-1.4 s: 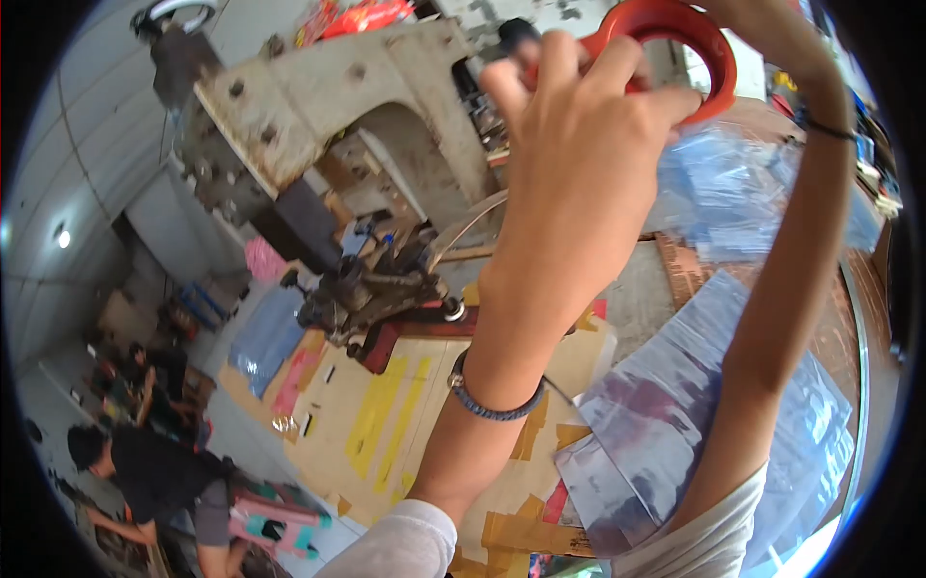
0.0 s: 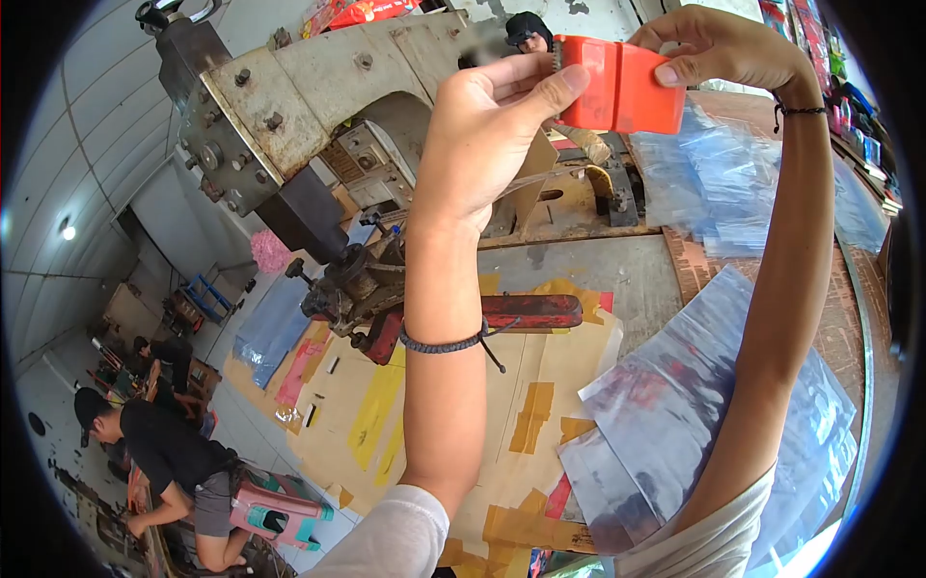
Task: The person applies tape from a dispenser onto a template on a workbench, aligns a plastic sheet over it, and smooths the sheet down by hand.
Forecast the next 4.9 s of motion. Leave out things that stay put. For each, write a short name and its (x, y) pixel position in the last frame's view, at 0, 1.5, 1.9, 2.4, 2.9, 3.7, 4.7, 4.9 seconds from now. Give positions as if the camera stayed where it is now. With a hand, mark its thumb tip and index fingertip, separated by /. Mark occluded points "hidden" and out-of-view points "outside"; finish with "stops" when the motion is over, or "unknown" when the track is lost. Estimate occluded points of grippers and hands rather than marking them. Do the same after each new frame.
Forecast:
red tape dispenser with brown tape roll: (619, 87) outside hidden hidden hidden outside outside outside
left hand: (587, 69)/(572, 65) (604, 31)/outside (701, 60)/outside outside outside (449, 7)/(454, 2) (462, 15)/outside (462, 15)/(478, 4)
right hand: (650, 77)/(643, 75) outside unknown

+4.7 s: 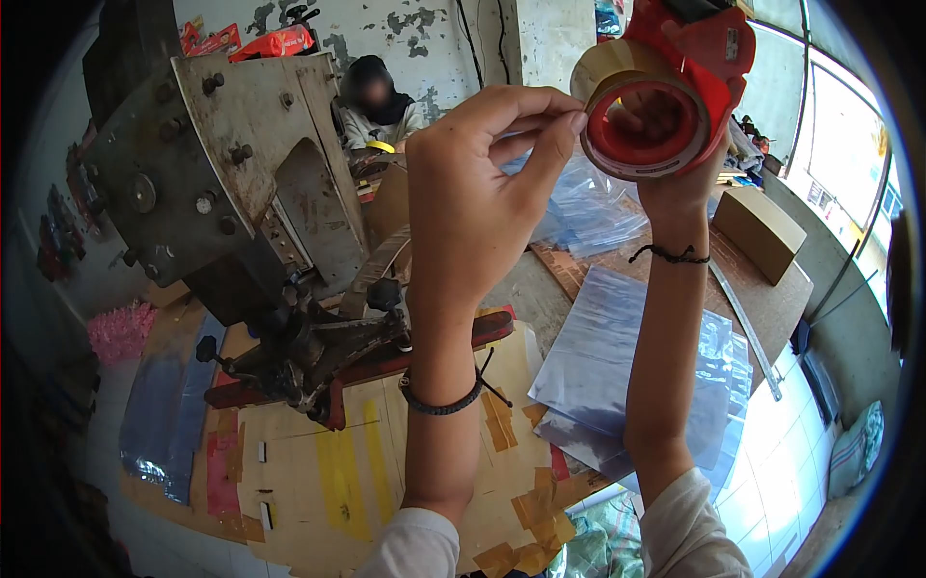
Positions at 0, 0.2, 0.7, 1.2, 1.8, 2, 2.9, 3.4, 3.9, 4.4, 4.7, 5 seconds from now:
red tape dispenser with brown tape roll: (663, 91) (662, 91) (659, 87) (659, 88) (650, 97) (651, 99) (623, 137) (646, 135) (662, 127) (681, 142) (665, 139) (688, 148)
left hand: (573, 124)/(568, 106) (567, 121)/(558, 108) (584, 131)/(567, 112) (575, 123)/(562, 113) (570, 135)/(559, 130) (565, 126)/(559, 125) (525, 108)/(523, 106) (543, 96)/(541, 102) (597, 120)/(595, 164) (596, 112)/(600, 126) (561, 86)/(562, 103) (597, 87)/(586, 99)
right hand: (717, 84)/(658, 65) (715, 80)/(654, 70) (716, 78)/(658, 73) (712, 80)/(657, 65) (694, 69)/(648, 81) (694, 68)/(653, 89) (655, 81)/(640, 123) (676, 99)/(646, 78) (690, 130)/(689, 87) (713, 119)/(676, 92) (701, 106)/(665, 93) (697, 126)/(678, 96)

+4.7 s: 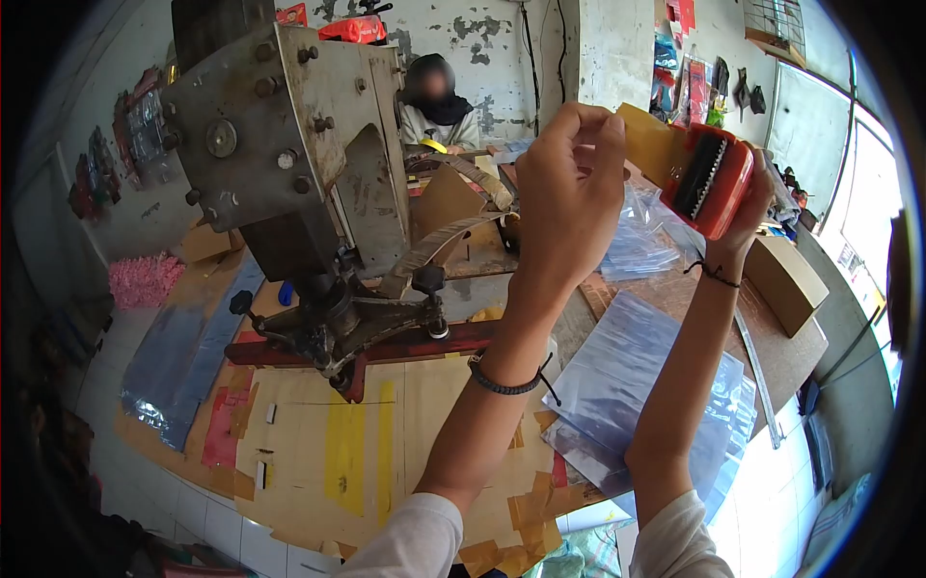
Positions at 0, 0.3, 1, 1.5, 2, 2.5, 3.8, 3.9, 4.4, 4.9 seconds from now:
red tape dispenser with brown tape roll: (705, 178) (722, 187) (780, 261) (768, 240) (683, 190) (671, 158) (694, 150) (696, 153) (680, 170) (589, 164)
left hand: (619, 115)/(617, 131) (649, 121)/(638, 130) (745, 275)/(749, 257) (708, 144)/(697, 154) (575, 81)/(571, 100) (585, 87)/(574, 99) (631, 110)/(614, 110) (651, 122)/(638, 116) (646, 109)/(624, 112) (487, 67)/(481, 83)
right hand: (741, 151)/(710, 134) (734, 168)/(721, 138) (819, 210)/(781, 233) (816, 188)/(779, 218) (751, 153)/(726, 187) (738, 135)/(709, 170) (742, 143)/(711, 165) (732, 146)/(714, 140) (745, 157)/(702, 160) (609, 180)/(606, 177)

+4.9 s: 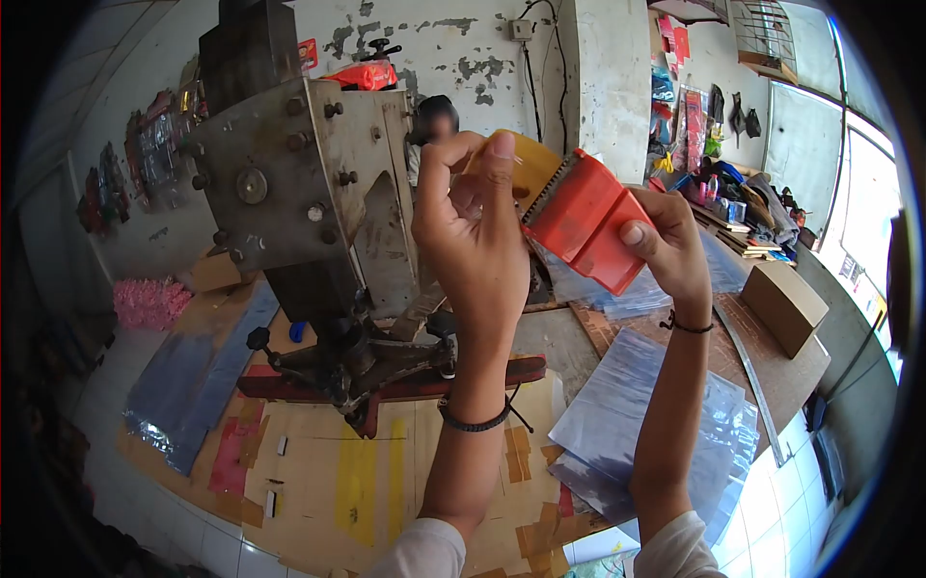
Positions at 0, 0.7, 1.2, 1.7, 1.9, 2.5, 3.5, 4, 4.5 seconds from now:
red tape dispenser with brown tape roll: (590, 221) (570, 241) (578, 228) (523, 206) (539, 184) (675, 167) (682, 301) stops
cut piece of brown tape: hidden hidden hidden hidden hidden (594, 178) (610, 212) (590, 202) (689, 212)
left hand: (502, 136)/(495, 149) (435, 143)/(437, 169) (460, 136)/(451, 159) (475, 145)/(464, 160) (491, 151)/(483, 158) (586, 148)/(571, 155) (599, 189)/(593, 191) (579, 170)/(577, 179) (653, 202)/(633, 196)
right hand: (608, 234)/(606, 227) (592, 292)/(617, 248) (595, 243)/(608, 230) (513, 224)/(556, 212) (518, 213)/(564, 190) (662, 159)/(676, 177) (664, 190)/(658, 175) (619, 209)/(618, 195) (744, 227)/(732, 203)

